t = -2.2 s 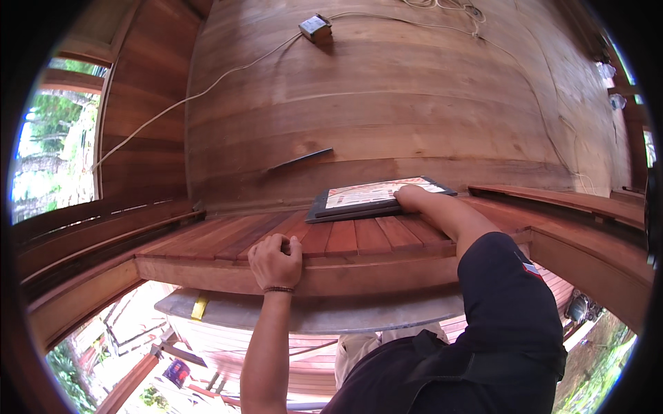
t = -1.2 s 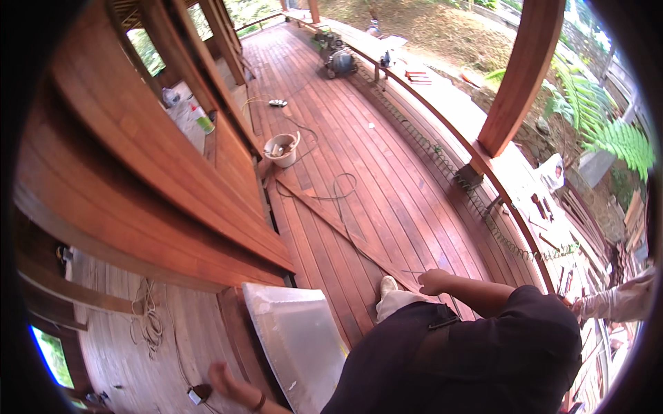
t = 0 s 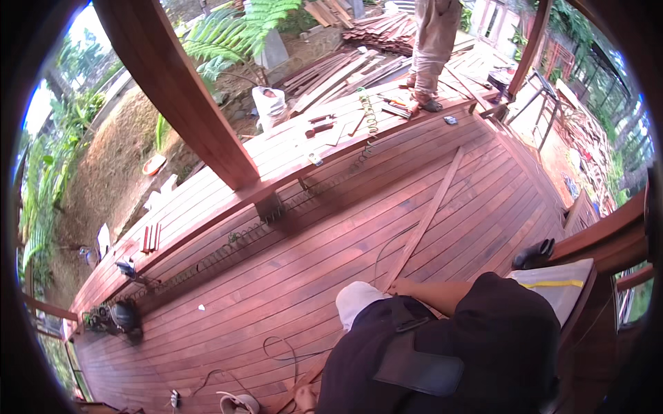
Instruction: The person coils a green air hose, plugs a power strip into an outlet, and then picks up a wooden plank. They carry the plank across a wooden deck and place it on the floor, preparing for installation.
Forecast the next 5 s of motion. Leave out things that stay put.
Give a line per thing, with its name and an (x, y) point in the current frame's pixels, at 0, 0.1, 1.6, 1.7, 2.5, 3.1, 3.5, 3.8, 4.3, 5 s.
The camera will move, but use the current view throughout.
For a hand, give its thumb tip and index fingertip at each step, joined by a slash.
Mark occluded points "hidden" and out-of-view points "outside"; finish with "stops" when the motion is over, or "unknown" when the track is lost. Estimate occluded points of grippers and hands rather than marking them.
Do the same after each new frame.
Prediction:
left hand: (292, 354)/(294, 354) (301, 354)/(302, 353) (205, 268)/(206, 269) (205, 252)/(206, 253) (319, 206)/(317, 209) (469, 118)/(471, 121) (552, 73)/(557, 77) (525, 122)/(524, 124) (496, 128)/(494, 131) (511, 136)/(511, 141)
right hand: (388, 293)/(391, 291) (394, 293)/(398, 290) (284, 261)/(289, 261) (306, 270)/(310, 271) (388, 300)/(387, 302) (467, 230)/(465, 234) (498, 241)/(497, 244) (548, 212)/(546, 212) (552, 189)/(552, 190) (561, 157)/(560, 159)

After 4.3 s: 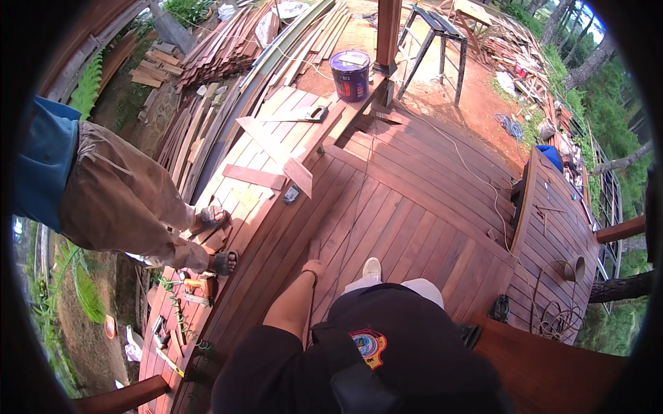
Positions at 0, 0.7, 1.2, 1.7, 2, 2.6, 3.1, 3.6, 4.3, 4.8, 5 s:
short smooth dark brown wooden plank: (254, 177) (254, 177) (254, 177) (254, 177) (254, 177) (254, 177) (254, 177) (254, 177) (250, 177) (246, 178) (241, 202)
left hand: (323, 266)/(323, 268) (356, 268)/(358, 272) (374, 294)/(376, 296) (338, 261)/(342, 262) (354, 262)/(356, 262) (364, 293)/(367, 293) (342, 292)/(344, 291) (351, 298)/(352, 297) (352, 271)/(353, 270) (350, 287)/(352, 286) (327, 305)/(330, 303)
right hand: (447, 333)/(448, 332) (484, 216)/(483, 217) (425, 168)/(424, 171) (463, 205)/(464, 206) (456, 200)/(457, 202) (440, 187)/(441, 191) (431, 198)/(433, 198) (385, 181)/(389, 176) (278, 190)/(279, 176) (256, 182)/(263, 178) (256, 203)/(266, 203)

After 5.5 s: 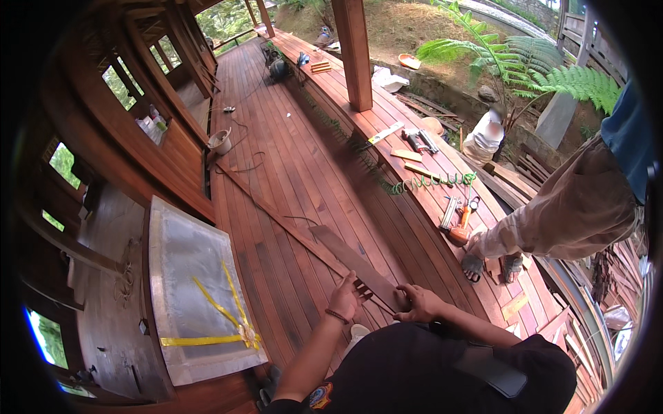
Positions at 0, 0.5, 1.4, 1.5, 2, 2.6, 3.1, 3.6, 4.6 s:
short smooth dark brown wooden plank: (357, 267) (308, 181) (391, 228) (380, 285) outside outside outside outside hidden
left hand: (353, 274)/(360, 275) (313, 192)/(311, 188) (349, 170)/(350, 173) (374, 186)/(374, 189) (405, 309)/(405, 311) outside outside outside outside
right hand: (400, 314)/(399, 289) (358, 200)/(362, 196) (374, 237)/(376, 243) (360, 289)/(358, 293) (308, 409)/(310, 406) outside outside outside unknown

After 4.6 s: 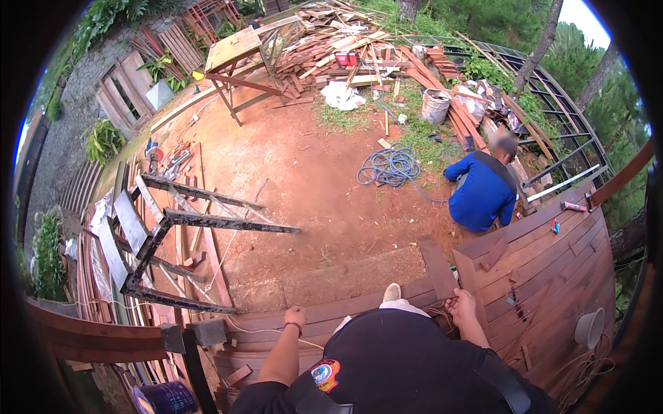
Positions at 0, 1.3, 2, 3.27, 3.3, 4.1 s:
short smooth dark brown wooden plank: (438, 268) (289, 79) (262, 72) (271, 69) stops
left hand: (303, 309)/(304, 311) (287, 78)/(294, 80) (272, 73)/(269, 74) (273, 67)/(265, 69) stops
right hand: (457, 289)/(456, 291) (305, 80)/(306, 81) (308, 91)/(310, 91) (307, 103)/(307, 101) (307, 103)/(307, 101) (303, 93)/(303, 93)

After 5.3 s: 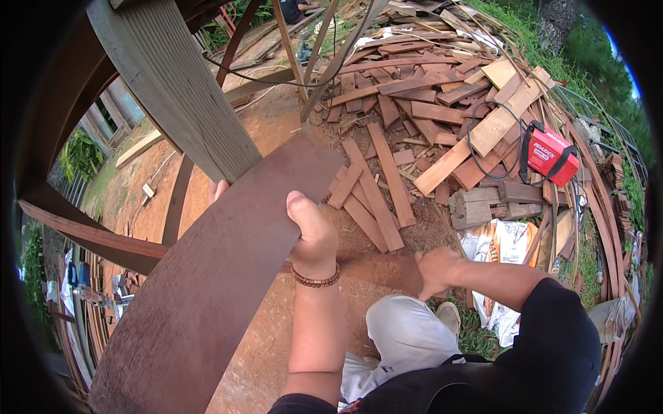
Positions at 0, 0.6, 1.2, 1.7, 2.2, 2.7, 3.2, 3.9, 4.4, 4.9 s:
short smooth dark brown wooden plank: (218, 274) (224, 322) hidden hidden hidden hidden hidden hidden hidden hidden
reddish wooden plank with dark stains: (373, 269) (479, 273) hidden hidden hidden hidden hidden hidden hidden hidden
left hand: (295, 205)/(240, 189) (299, 320)/(260, 285) unknown
right hand: (428, 299)/(428, 259) (519, 306)/(531, 269) outside unknown

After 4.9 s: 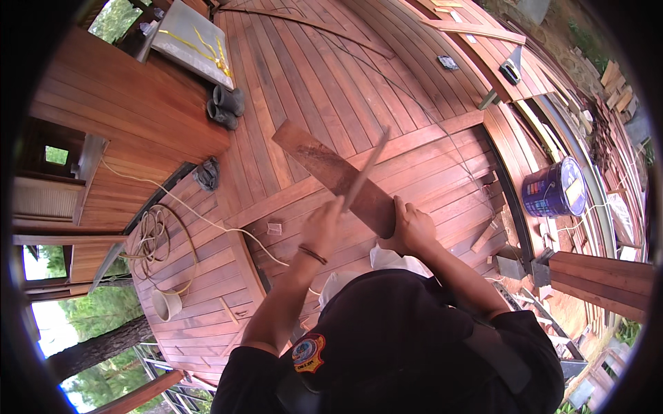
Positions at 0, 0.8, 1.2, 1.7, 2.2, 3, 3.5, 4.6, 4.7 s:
short smooth dark brown wooden plank: (365, 173) (256, 192) (208, 254) (231, 202) (239, 150) (254, 19) outside outside outside
reddish wooden plank with dark stains: (334, 174) (275, 211) (262, 226) (271, 225) (282, 174) (312, 48) outside outside outside
left hand: (339, 215)/(340, 195) (261, 227)/(259, 208) (204, 252)/(202, 252) (221, 204)/(222, 205) (227, 148)/(227, 152) (248, 22)/(254, 26) outside outside outside
right hand: (385, 241)/(400, 198) (328, 250)/(336, 213) (327, 264)/(323, 214) (302, 264)/(298, 215) (298, 202)/(302, 155) (294, 25)/(304, 28) outside outside outside

